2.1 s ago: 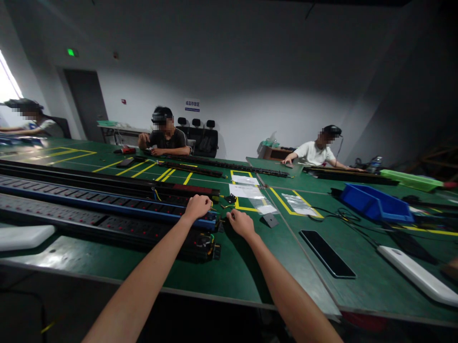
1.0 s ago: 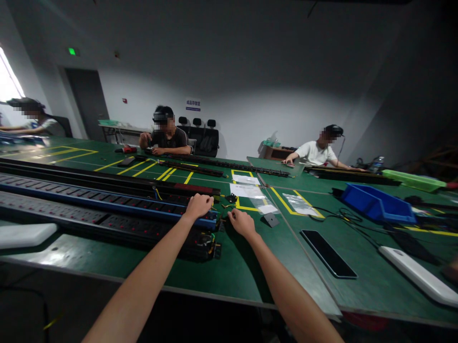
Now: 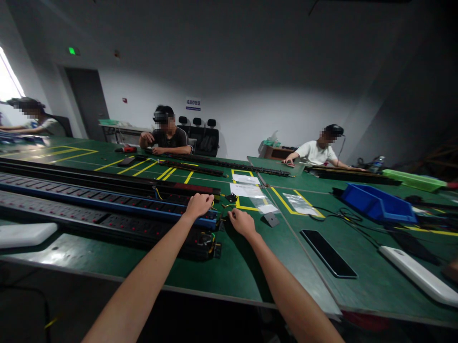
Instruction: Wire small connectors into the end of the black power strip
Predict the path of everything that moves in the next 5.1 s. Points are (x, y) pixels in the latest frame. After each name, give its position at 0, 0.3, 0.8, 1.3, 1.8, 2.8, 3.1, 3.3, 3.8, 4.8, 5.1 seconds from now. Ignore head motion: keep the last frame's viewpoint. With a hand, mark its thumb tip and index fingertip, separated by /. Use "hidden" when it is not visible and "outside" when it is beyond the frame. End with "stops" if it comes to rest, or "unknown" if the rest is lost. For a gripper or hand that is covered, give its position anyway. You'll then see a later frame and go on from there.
left hand: (213, 196)/(211, 204) (213, 197)/(210, 205) (204, 197)/(206, 196) (205, 201)/(210, 198) (206, 201)/(211, 200) (205, 202)/(206, 199) (206, 202)/(207, 199) stops
right hand: (229, 213)/(232, 218) (229, 212)/(232, 218) (229, 213)/(232, 218) (229, 212)/(232, 218) (229, 212)/(232, 218) (225, 199)/(225, 203) (216, 200)/(215, 204) (214, 201)/(215, 207) (215, 203)/(217, 210) (217, 208)/(219, 214) (217, 208)/(219, 213)

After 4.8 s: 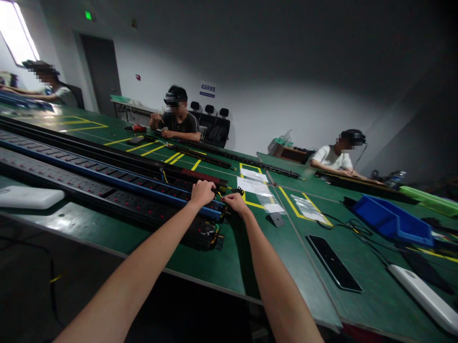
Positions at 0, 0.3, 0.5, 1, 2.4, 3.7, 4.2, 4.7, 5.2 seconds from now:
left hand: (211, 192)/(215, 188) (211, 192)/(216, 189) (211, 193)/(216, 190) (211, 192)/(216, 190) (200, 181)/(207, 181) (210, 191)/(214, 189) stops
right hand: (222, 199)/(223, 205) (222, 198)/(223, 204) (221, 198)/(223, 204) (221, 195)/(227, 203) (218, 194)/(218, 199) (220, 201)/(217, 200) (220, 200)/(219, 202) (220, 200)/(219, 202) (223, 193)/(221, 194)

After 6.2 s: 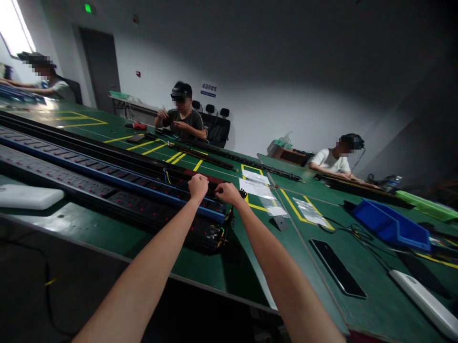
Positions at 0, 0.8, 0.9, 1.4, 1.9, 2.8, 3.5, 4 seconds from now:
small black connector block: (243, 193) (243, 193) (243, 193) (242, 193) (246, 184) (217, 191) stops
left hand: (202, 179)/(207, 180) (203, 180)/(209, 182) (202, 180)/(209, 182) (203, 181)/(210, 183) (204, 181)/(210, 184) (216, 196)/(214, 195) stops
right hand: (218, 194)/(215, 193) (216, 193)/(216, 194) (222, 184)/(221, 188) (238, 195)/(246, 194) (243, 187)/(244, 182) (223, 192)/(213, 186) (220, 195)/(218, 195) (221, 195)/(219, 194)

